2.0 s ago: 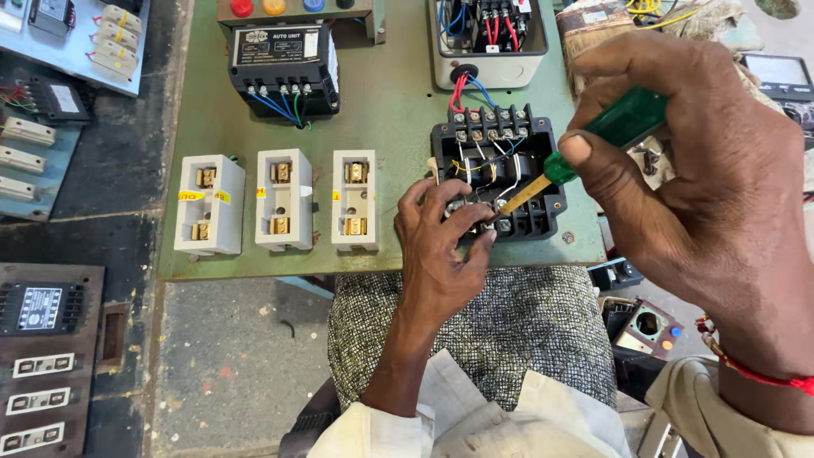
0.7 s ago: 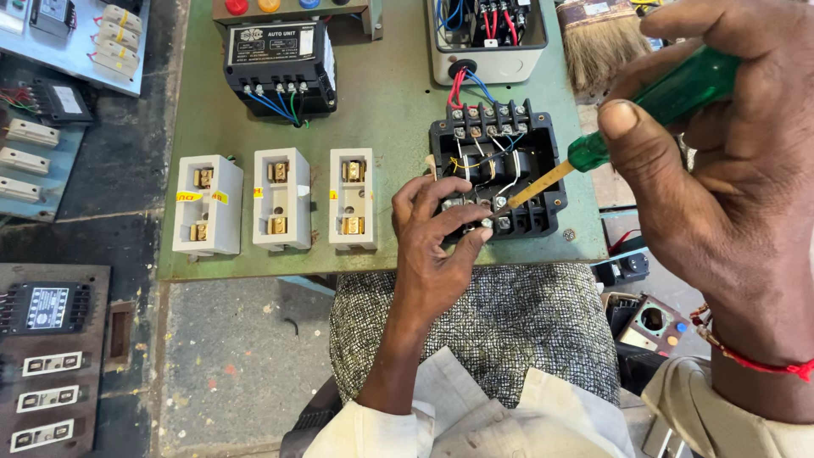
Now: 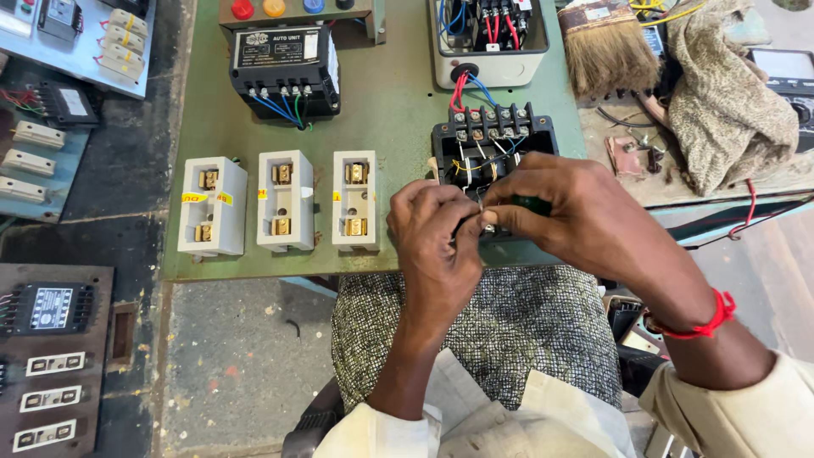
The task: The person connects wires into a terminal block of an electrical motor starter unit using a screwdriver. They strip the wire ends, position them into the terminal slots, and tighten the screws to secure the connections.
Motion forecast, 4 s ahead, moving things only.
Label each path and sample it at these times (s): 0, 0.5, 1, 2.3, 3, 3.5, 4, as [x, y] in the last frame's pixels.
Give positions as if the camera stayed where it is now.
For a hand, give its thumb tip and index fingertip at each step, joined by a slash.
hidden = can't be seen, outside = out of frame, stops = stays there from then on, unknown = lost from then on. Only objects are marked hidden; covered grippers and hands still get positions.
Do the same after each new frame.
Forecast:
green-handled screwdriver: [534, 205] [540, 205] [549, 211] [678, 239] hidden hidden hidden
left hand: [479, 219]/[478, 211] [492, 227]/[487, 205] [491, 233]/[487, 195] stops
right hand: [495, 216]/[489, 198] [509, 215]/[499, 197] [515, 213]/[505, 196] [513, 224]/[500, 203] stops

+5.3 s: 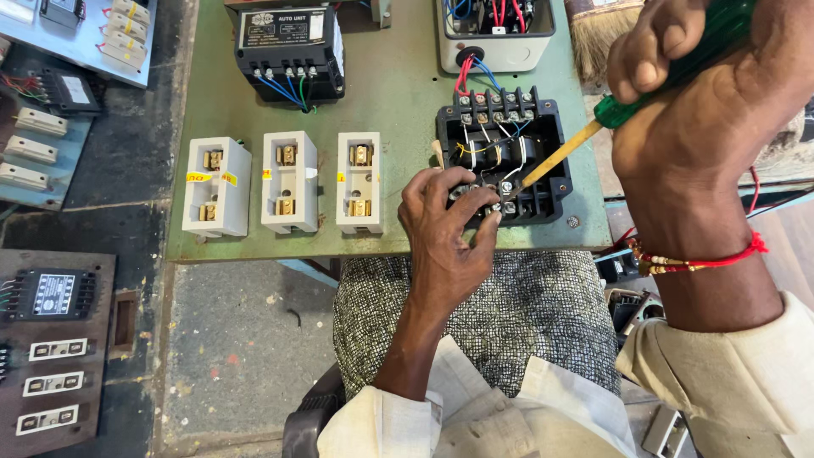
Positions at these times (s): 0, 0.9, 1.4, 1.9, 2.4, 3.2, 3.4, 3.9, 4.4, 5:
green-handled screwdriver: [613, 112] [574, 132] [568, 132] [564, 132] [576, 149] [591, 137] [591, 144] [587, 146] [568, 158] [567, 157]
right hand: outside/[707, 41] [687, 25]/[641, 81] [583, 115]/outside [548, 103]/[592, 10] [585, 147]/[596, 48] [587, 130]/[615, 20] [576, 134]/[611, 37] [576, 139]/[605, 31] [565, 141]/[602, 36] [556, 127]/[600, 29]

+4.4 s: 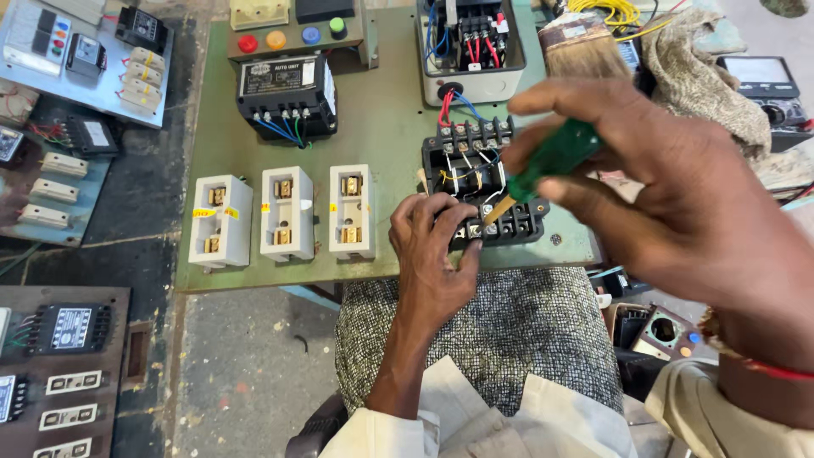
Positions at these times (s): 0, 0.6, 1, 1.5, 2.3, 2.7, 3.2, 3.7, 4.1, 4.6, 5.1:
green-handled screwdriver: [525, 184] [522, 184] [522, 178] [527, 193] [527, 184] [522, 182] [526, 158] [514, 184] [511, 176] [507, 186] [505, 195]
left hand: [474, 249]/[473, 213] [474, 249]/[476, 221] [475, 249]/[476, 222] [486, 256]/[477, 221] [514, 209]/[532, 193] [505, 202]/[525, 185] [517, 207]/[511, 196] [501, 206]/[518, 190] [501, 214]/[505, 203] [493, 221]/[499, 208] [501, 221]/[504, 213]
right hand: [522, 170]/[543, 82] [512, 158]/[536, 78] [519, 170]/[528, 89] [530, 205]/[519, 128] [538, 188]/[522, 94] [524, 173]/[515, 82] [501, 161]/[509, 82] [517, 183]/[490, 96] [500, 130]/[504, 144] [519, 55]/[508, 133] [541, 48]/[541, 131]

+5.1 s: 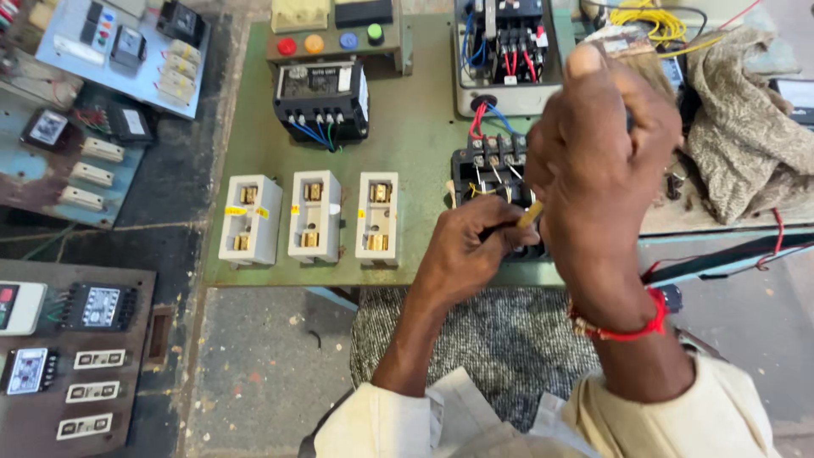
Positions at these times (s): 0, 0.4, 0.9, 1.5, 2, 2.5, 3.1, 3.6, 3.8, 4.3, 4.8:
green-handled screwdriver: [533, 210] [519, 221] [520, 220] [700, 168] [623, 276] [598, 262] [642, 241] [636, 211] [632, 209] [627, 204] [627, 200]
left hand: [525, 234]/[529, 226] [526, 236]/[520, 225] [518, 237]/[521, 228] [480, 264]/[478, 224] [499, 272]/[502, 237] [617, 264]/[611, 231] [653, 244]/[641, 196] [643, 224]/[636, 151] [637, 224]/[642, 153] [633, 224]/[645, 154] [636, 221]/[636, 150]
right hand: [586, 68]/[578, 151] [518, 99]/[556, 163] [522, 103]/[563, 167] outside/[807, 134] [630, 187]/[636, 224] [674, 178]/[630, 195] [677, 179]/[682, 162] [713, 181]/[711, 155] [704, 188]/[701, 164] [720, 181]/[714, 156] [678, 178]/[680, 159]

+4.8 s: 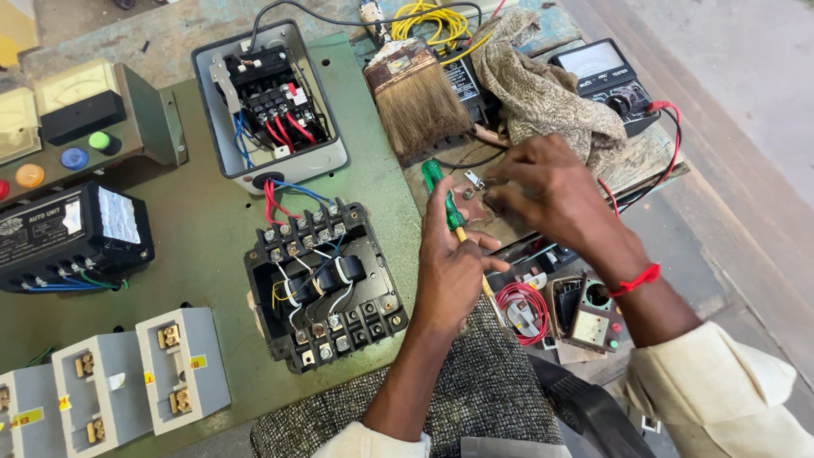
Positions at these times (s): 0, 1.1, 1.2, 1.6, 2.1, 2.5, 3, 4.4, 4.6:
green-handled screwdriver: [460, 233] [463, 260] [462, 261] [466, 268] [459, 290] [448, 304] [418, 327] [345, 354] [394, 372]
small metal screw with washer: hidden [495, 246] [497, 249] [500, 260] [491, 275] [485, 279] [459, 301] [397, 359] [393, 368]
left hand: [475, 252]/[451, 177] [497, 245]/[495, 248] [499, 249]/[495, 251] [494, 263]/[493, 252] [481, 284]/[486, 267] [477, 297]/[473, 286] [450, 316]/[445, 312] [405, 370]/[397, 351] [439, 393]/[439, 375]
right hand: [498, 194]/[493, 174] [509, 256]/[497, 237] [509, 259]/[496, 240] [509, 269]/[506, 249] [496, 291]/[498, 263] [503, 288]/[498, 267] [478, 312]/[471, 287] [421, 324]/[406, 330] [415, 333]/[395, 330]

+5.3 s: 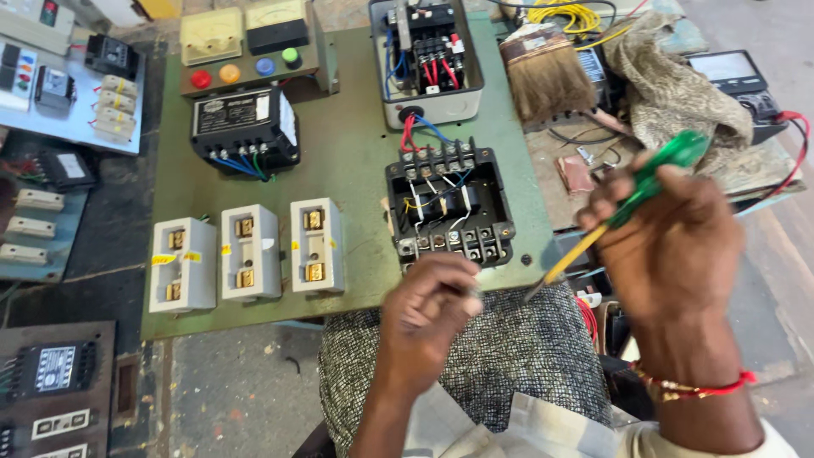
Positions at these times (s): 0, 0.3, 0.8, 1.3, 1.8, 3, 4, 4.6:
green-handled screwdriver: [617, 218] [576, 161] [552, 164] [534, 174] [484, 170] [477, 176] [474, 173] [467, 176]
small metal screw with washer: [472, 293] [417, 255] [439, 252] [440, 255] [439, 250] [448, 245] [431, 246] hidden
left hand: [476, 303]/[475, 290] [420, 263]/[420, 252] [440, 263]/[438, 248] [443, 265]/[443, 240] [442, 261]/[439, 249] [448, 256]/[444, 242] [406, 239]/[404, 227] [471, 216]/[473, 201]
right hand: [677, 171]/[642, 178] [735, 118]/[612, 173] [701, 107]/[583, 161] [660, 111]/[568, 157] [542, 70]/[506, 121] [485, 78]/[476, 148] [529, 13]/[490, 140] [552, 31]/[448, 132]

